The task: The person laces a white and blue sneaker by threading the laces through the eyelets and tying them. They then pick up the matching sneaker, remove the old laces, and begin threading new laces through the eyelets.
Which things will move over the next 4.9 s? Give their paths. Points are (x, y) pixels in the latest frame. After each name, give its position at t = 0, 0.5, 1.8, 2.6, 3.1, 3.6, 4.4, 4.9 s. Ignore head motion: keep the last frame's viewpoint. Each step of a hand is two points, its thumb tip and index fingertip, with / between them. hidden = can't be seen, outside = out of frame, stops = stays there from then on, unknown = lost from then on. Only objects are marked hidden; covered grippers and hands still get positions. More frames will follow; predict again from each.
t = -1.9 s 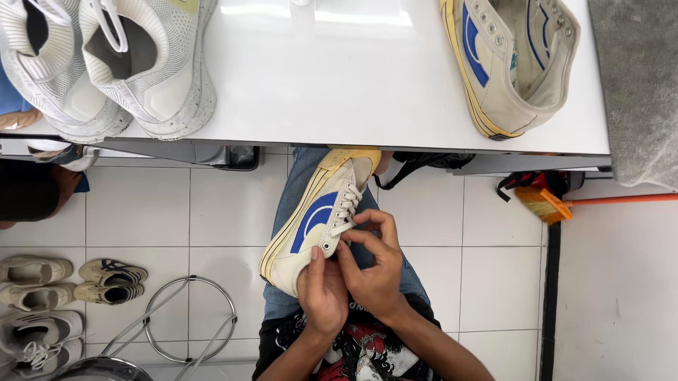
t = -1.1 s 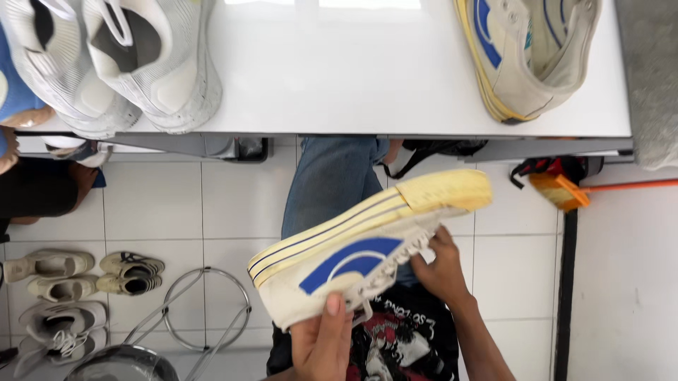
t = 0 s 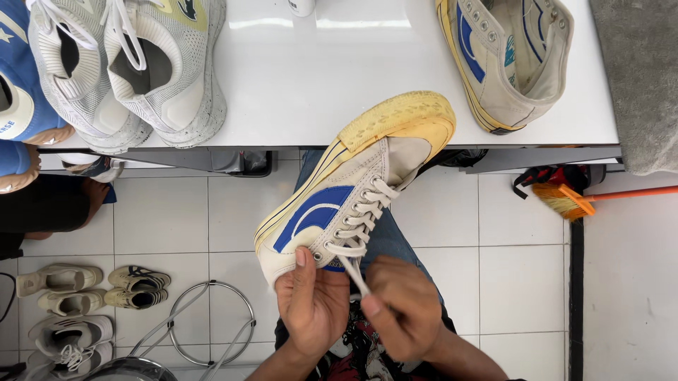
white and blue sneaker with yellow sole: (347, 196) (353, 189) (320, 196) (319, 198) (327, 208) (327, 206) (332, 212) (324, 217)
white shoelace: (358, 233) (355, 227) (353, 219) (350, 227) (357, 221) (361, 219) (370, 222) (362, 227)
left hand: (302, 259)/(306, 220) (298, 247)/(312, 212) (317, 271)/(294, 222) (300, 269)/(305, 226) (328, 278)/(315, 238) (335, 268)/(365, 294) (346, 277)/(362, 288) (349, 276)/(332, 241)
right hand: (368, 308)/(382, 323) (377, 334)/(364, 324) (414, 291)/(413, 293) (362, 276)/(357, 268) (343, 262)/(345, 263) (350, 265)/(339, 263) (364, 274)/(349, 263) (359, 273)/(359, 260)

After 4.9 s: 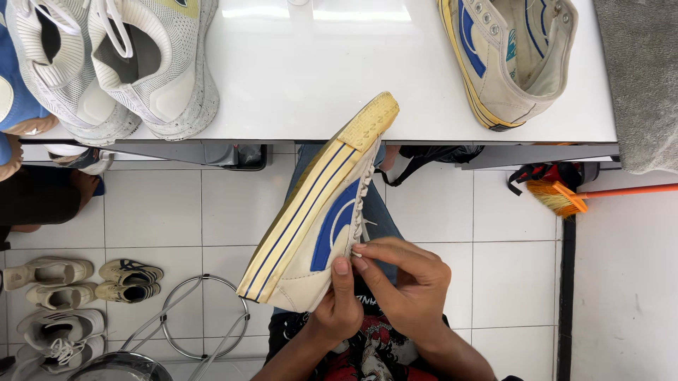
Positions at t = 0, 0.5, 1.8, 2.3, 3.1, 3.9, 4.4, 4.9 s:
white and blue sneaker with yellow sole: (321, 210) (335, 225) (328, 228) (328, 230) (324, 220) (330, 225) (331, 234) (329, 234)
white shoelace: (360, 220) (379, 249) (340, 248) (352, 238) (346, 225) (340, 227) (343, 241) (338, 244)
left hand: (345, 269)/(329, 235) (321, 261)/(323, 228) (327, 238)/(314, 255) (299, 244)/(314, 247) (322, 246)/(321, 252) (288, 261)/(333, 227) (285, 260)/(326, 207) (292, 258)/(324, 191)
right hand: (356, 267)/(357, 253) (519, 225)/(645, 222) (361, 287)/(357, 291) (547, 237)/(540, 284) (334, 245)/(330, 236) (324, 256)/(318, 256) outside/(448, 371) (349, 377)/(339, 356)

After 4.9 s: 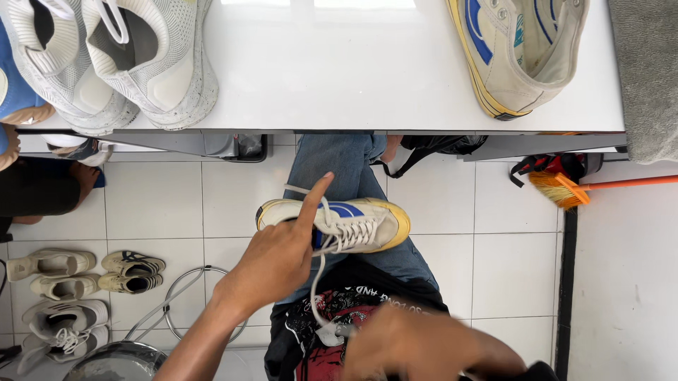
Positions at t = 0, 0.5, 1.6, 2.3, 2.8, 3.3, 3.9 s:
white and blue sneaker with yellow sole: (335, 225) (350, 215) (329, 201) (325, 209) stops
white shoelace: (344, 235) (346, 218) (330, 201) (330, 214) (325, 217) (327, 220) (327, 239)
left hand: (297, 249)/(330, 182) (315, 255)/(304, 266) (325, 255)/(327, 229) (326, 260)/(311, 255) (300, 283)/(295, 293) (286, 314)/(292, 324) outside
right hand: (356, 367)/(345, 346) (388, 196)/(407, 162) (340, 226)/(351, 236) (350, 254)/(358, 213) (364, 253)/(360, 245) (370, 236)/(374, 254) (366, 300)/(386, 311)

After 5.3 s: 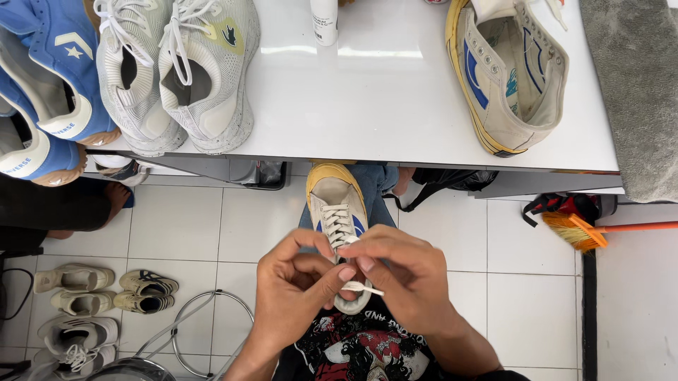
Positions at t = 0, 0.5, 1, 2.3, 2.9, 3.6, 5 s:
white shoelace: (341, 243) (342, 255) (339, 258) (342, 237) (343, 239) (344, 230) (342, 226)
left hand: (354, 276)/(341, 261) (366, 305)/(370, 258) (361, 269)/(362, 261) (233, 246)/(239, 267) (332, 259)/(338, 255) (338, 241)/(352, 238) (352, 246)/(351, 227)
right hand: (365, 264)/(343, 260) (356, 311)/(337, 284) (368, 281)/(365, 268) (443, 227)/(464, 250) (364, 259)/(363, 261) (354, 239)/(373, 249) (353, 238)/(347, 233)

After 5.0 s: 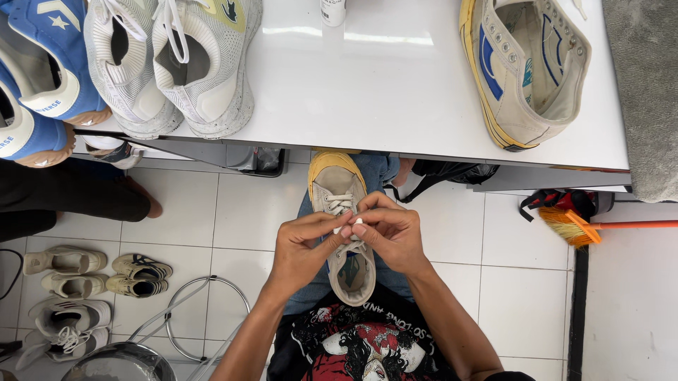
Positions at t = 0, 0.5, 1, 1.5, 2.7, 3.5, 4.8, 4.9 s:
white and blue sneaker with yellow sole: (342, 225) (342, 225) (342, 225) (342, 225) (356, 132) (419, 75) (451, 53) (451, 53)
white and blue sneaker with yellow sole: (524, 71) (524, 71) (524, 71) (524, 71) (524, 71) (524, 71) (372, 228) (367, 226)
white shoelace: (345, 219) (349, 222) (347, 225) (352, 235) (366, 125) (422, 68) (435, 53) (435, 53)
left hand: (355, 239)/(355, 221) (355, 245)/(359, 244) (349, 238)/(360, 240) (334, 246)/(336, 222) (345, 179)/(356, 128) (399, 113)/(406, 45) (339, 247)/(346, 173) (327, 247)/(333, 175)
right hand: (356, 231)/(350, 226) (371, 216)/(362, 216) (353, 244)/(370, 257) (372, 270)/(381, 247) (385, 152)/(385, 111) (501, 118)/(524, 99) outside outside

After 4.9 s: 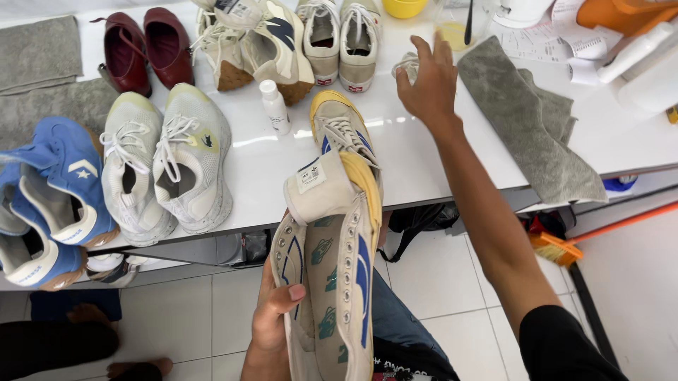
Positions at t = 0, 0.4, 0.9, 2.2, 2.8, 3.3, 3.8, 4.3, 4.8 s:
white and blue sneaker with yellow sole: (342, 132) (342, 132) (349, 157) (376, 151) stops
white and blue sneaker with yellow sole: (328, 270) (298, 227) (302, 225) (302, 205) (317, 274) (318, 284) (315, 272) stops
white shoelace: (344, 134) (344, 134) (360, 138) (380, 140) stops
white shoelace: (408, 68) (398, 102) (389, 181) (525, 330) (340, 237) (340, 277) (354, 272) (347, 265) (343, 247)
left hand: (299, 293)/(298, 237) (288, 236)/(267, 196) (298, 237)/(267, 192) (289, 196)/(258, 168) (306, 323)/(293, 273) (315, 304)/(320, 278) (346, 322)/(340, 281) (331, 305)/(333, 311) (291, 288)/(298, 280)
right hand: (397, 77)/(409, 50) (415, 89)/(398, 92) (383, 153)/(369, 143) (510, 303)/(522, 275) (329, 251)/(324, 229) (334, 312)/(333, 300) (364, 288)/(352, 282) (365, 277)/(349, 269) (399, 251)/(400, 261)

